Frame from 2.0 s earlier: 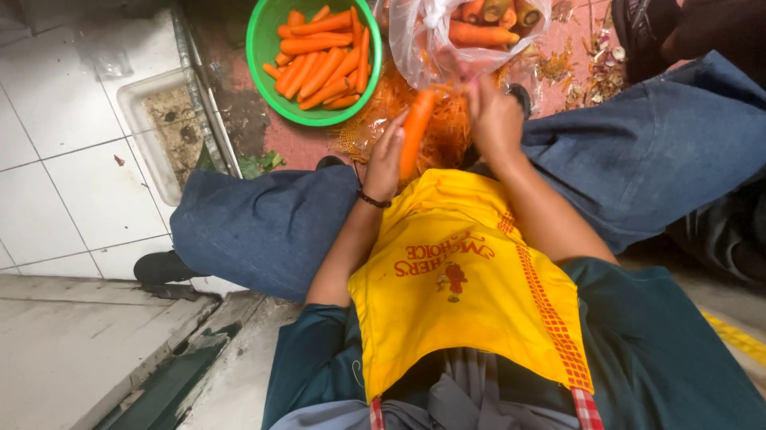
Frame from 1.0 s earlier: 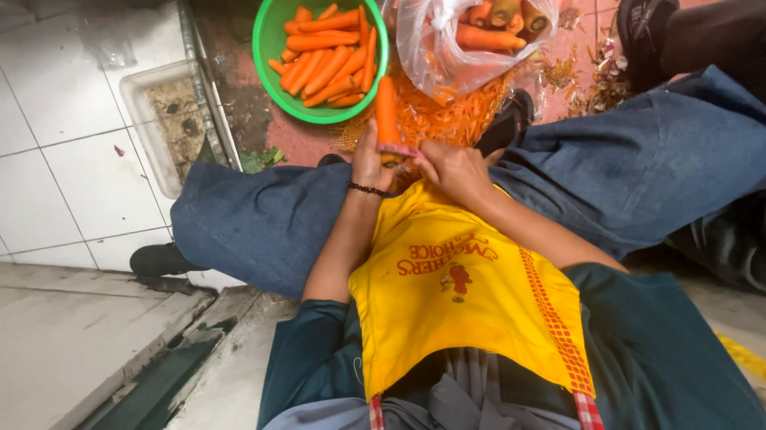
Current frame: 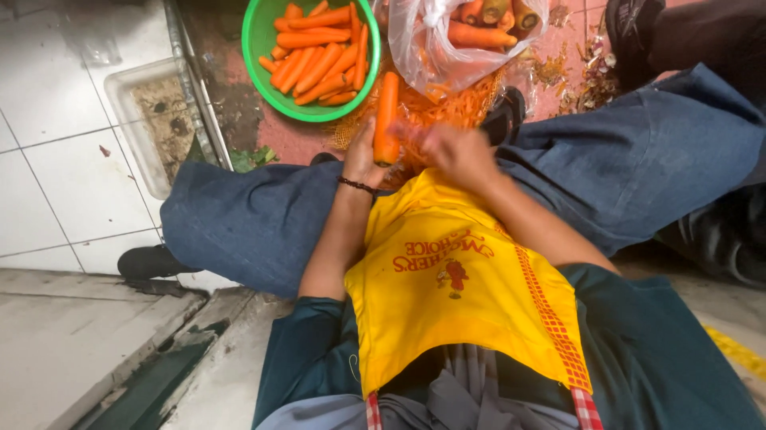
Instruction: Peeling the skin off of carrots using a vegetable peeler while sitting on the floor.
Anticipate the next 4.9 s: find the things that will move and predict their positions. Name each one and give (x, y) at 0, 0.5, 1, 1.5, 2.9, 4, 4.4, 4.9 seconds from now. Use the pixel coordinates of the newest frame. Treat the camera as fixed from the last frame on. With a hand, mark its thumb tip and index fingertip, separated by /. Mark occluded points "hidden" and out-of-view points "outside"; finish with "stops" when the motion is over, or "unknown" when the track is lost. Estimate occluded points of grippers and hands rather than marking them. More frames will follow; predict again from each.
pink vegetable peeler: (408, 131) (431, 95) (443, 102) outside (387, 134) (464, 35) (386, 159) (482, 20)
short thick carrot: (387, 118) (396, 127) (410, 132) (331, 35) (303, 24) stops
long tapered carrot: hidden hidden hidden hidden (379, 100) (414, 123) (374, 104) (413, 119)
left hand: (374, 118)/(393, 116) (395, 128)/(399, 115) (406, 145)/(394, 117) (348, 98)/(304, 76) (369, 104)/(381, 106) (389, 141)/(407, 123) (361, 120)/(374, 98) (389, 133)/(407, 112)
right hand: (432, 138)/(439, 136) (449, 103)/(455, 103) (442, 110)/(450, 104) (503, 9)/outside (401, 149)/(406, 140) (463, 60)/(470, 58) (403, 166)/(409, 160) (476, 46)/(481, 43)

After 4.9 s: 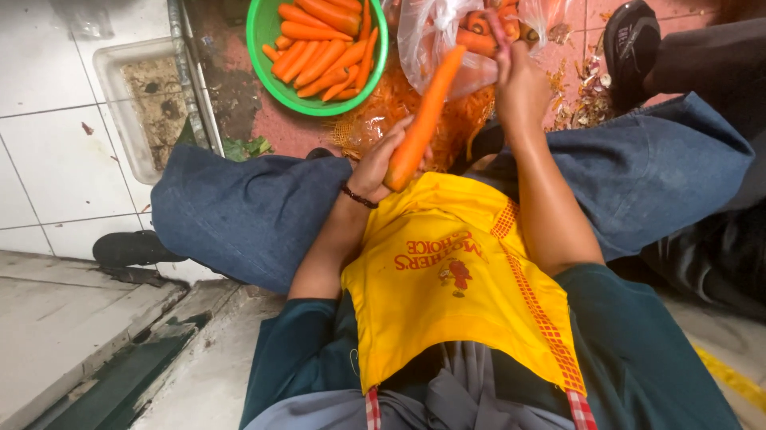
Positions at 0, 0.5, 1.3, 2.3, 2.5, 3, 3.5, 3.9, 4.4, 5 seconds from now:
pink vegetable peeler: (499, 33) (397, 153) (397, 156) (399, 149) (483, 65) (399, 158) (483, 73) (400, 146) (431, 108) (512, 42)
long tapered carrot: (424, 122) (381, 104) (380, 100) (387, 104) (427, 126) (383, 102) (404, 106) (387, 104) (392, 103) (429, 117)
left hand: (400, 132)/(418, 114) (365, 112)/(381, 103) (364, 111)/(384, 101) (373, 117)/(393, 113) (401, 135)/(418, 123) (368, 116)/(385, 106) (386, 117)/(413, 117) (374, 117)/(393, 113) (380, 112)/(404, 109) (403, 128)/(425, 123)
right hand: (491, 57)/(495, 55) (414, 163)/(420, 156) (414, 168)/(421, 162) (420, 157)/(427, 152) (473, 83)/(480, 78) (416, 172)/(423, 164) (488, 76)/(494, 74) (419, 157)/(426, 152) (456, 122)/(461, 111) (510, 68)/(510, 62)

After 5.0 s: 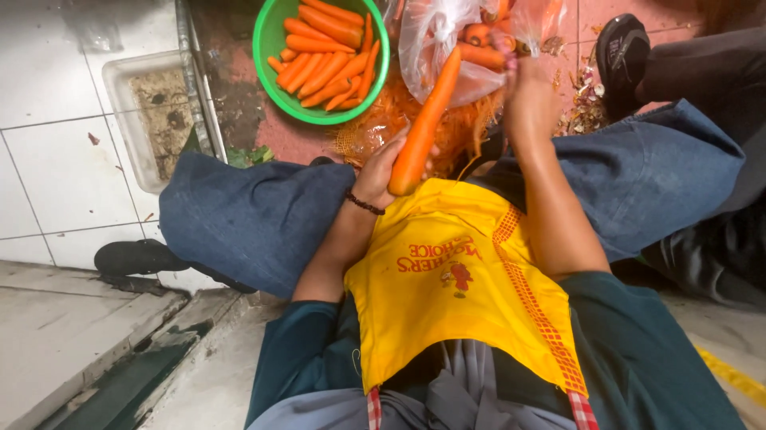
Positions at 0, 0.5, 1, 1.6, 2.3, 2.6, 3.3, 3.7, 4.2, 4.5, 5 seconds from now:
pink vegetable peeler: (505, 50) (397, 162) (470, 94) (388, 167) (449, 115) (404, 162) (401, 163) (462, 113) (402, 169) (474, 83) (404, 177)
long tapered carrot: (426, 124) (384, 114) (399, 112) (383, 101) (407, 110) (397, 110) (391, 113) (404, 112) (385, 108) (424, 125) (393, 115)
left hand: (401, 134)/(422, 130) (369, 121)/(388, 116) (385, 124)/(407, 118) (365, 115)/(384, 111) (394, 129)/(407, 114) (382, 126)/(400, 122) (376, 123)/(393, 125) (389, 126)/(410, 124) (373, 124)/(387, 117) (399, 140)/(414, 124) (376, 127)/(392, 125)
right hand: (504, 75)/(504, 70) (417, 174)/(420, 164) (477, 104)/(480, 97) (409, 177)/(415, 170) (464, 127)/(470, 123) (427, 170)/(431, 165) (423, 173)/(430, 168) (472, 121)/(476, 118) (422, 178)/(428, 171) (479, 102)/(483, 96) (425, 186)/(431, 179)

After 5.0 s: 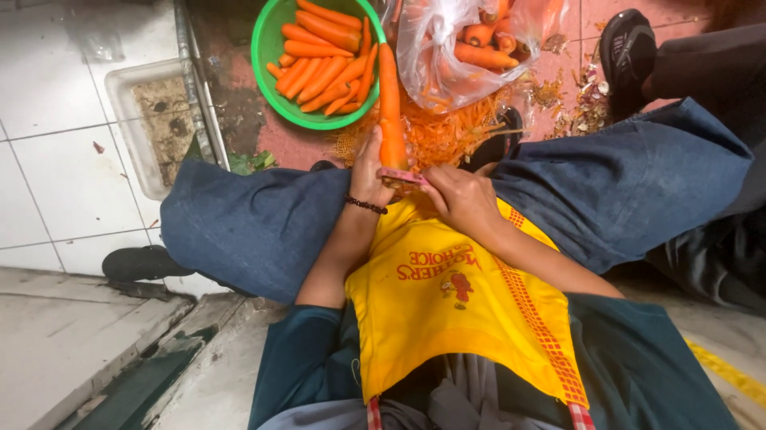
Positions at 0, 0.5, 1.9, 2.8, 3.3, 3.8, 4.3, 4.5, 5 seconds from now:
pink vegetable peeler: (402, 177) (441, 126) (395, 175) (398, 184) (494, 73) (510, 67) (443, 114) (436, 126) (439, 125)
long tapered carrot: (390, 113) (396, 113) (381, 111) (390, 117) (413, 122) (427, 130) (416, 120) (418, 120) (403, 161)
left hand: (373, 127)/(390, 124) (379, 126)/(400, 124) (365, 124)/(380, 110) (373, 128)/(396, 129) (393, 140)/(413, 126) (413, 157)/(419, 124) (418, 163)/(409, 124) (417, 169)/(404, 128) (401, 183)/(409, 162)
right hand: (424, 186)/(429, 178) (459, 136)/(462, 132) (416, 183)/(423, 174) (417, 192)/(422, 182) (495, 93)/(497, 87) (503, 91)/(506, 86) (461, 131)/(463, 127) (448, 139)/(453, 136) (454, 135)/(459, 136)

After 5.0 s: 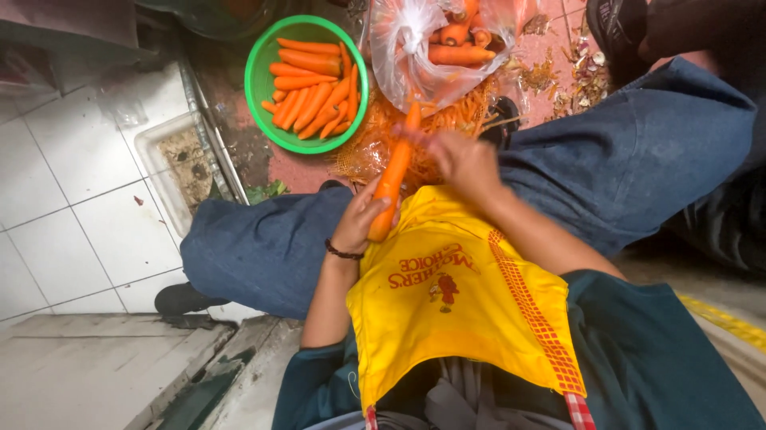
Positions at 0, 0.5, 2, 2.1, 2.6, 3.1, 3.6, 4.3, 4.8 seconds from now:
pink vegetable peeler: (415, 136) (427, 119) (437, 122) (450, 114) (463, 7) outside (397, 156) (386, 159) (391, 161)
long tapered carrot: (396, 172) (386, 186) (387, 186) (388, 184) (319, 109) (306, 50) stops
forked carrot: hidden hidden hidden hidden hidden outside (403, 124) (382, 122) (383, 124)
left hand: (386, 197)/(394, 175) (384, 215)/(390, 189) (369, 202)/(389, 191) (370, 197)/(388, 180) (323, 124)/(309, 111) (401, 143)/(386, 113) (391, 118)/(403, 110) (372, 118)/(386, 116) (367, 122)/(393, 125)
right hand: (430, 144)/(437, 144) (430, 141)/(438, 139) (440, 129)/(449, 127) (452, 122)/(461, 122) (471, 26)/(476, 15) outside (408, 146)/(407, 131) (406, 170)/(411, 163) (411, 169)/(417, 164)

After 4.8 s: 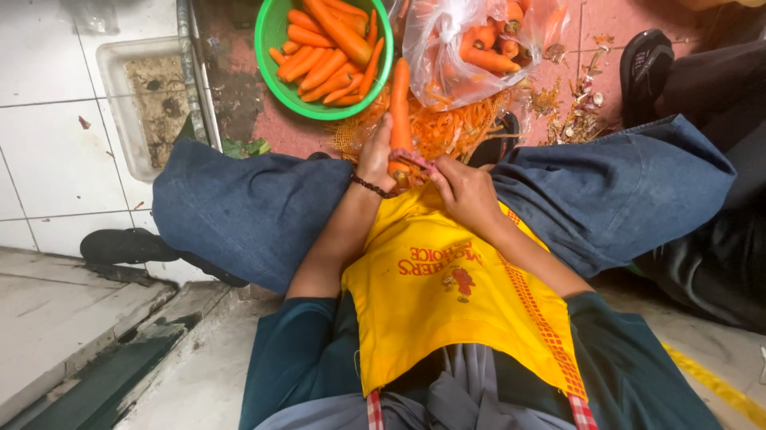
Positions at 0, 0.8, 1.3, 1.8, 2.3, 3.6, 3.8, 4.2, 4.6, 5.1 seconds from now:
pink vegetable peeler: (414, 161) (411, 175) (409, 162) (409, 170) (448, 125) (475, 90) (407, 173) (469, 107) (408, 166) (407, 178)
forked carrot: (400, 122) (400, 121) (395, 123) (396, 124) (399, 127) (413, 140) (392, 128) (410, 136) (397, 131) (392, 131)
left hand: (385, 117)/(408, 125) (389, 120)/(402, 110) (380, 119)/(393, 104) (385, 119)/(401, 109) (390, 122)/(410, 119) (400, 132)/(416, 121) (377, 118)/(395, 110) (398, 130)/(414, 117) (380, 123)/(396, 113) (379, 120)/(400, 117)
right hand: (433, 174)/(439, 170) (428, 185)/(434, 179) (429, 169)/(436, 166) (437, 174)/(443, 169) (466, 133)/(470, 132) (468, 115)/(475, 114) (429, 181)/(435, 178) (469, 123)/(475, 122) (432, 175)/(440, 170) (431, 181)/(435, 176)

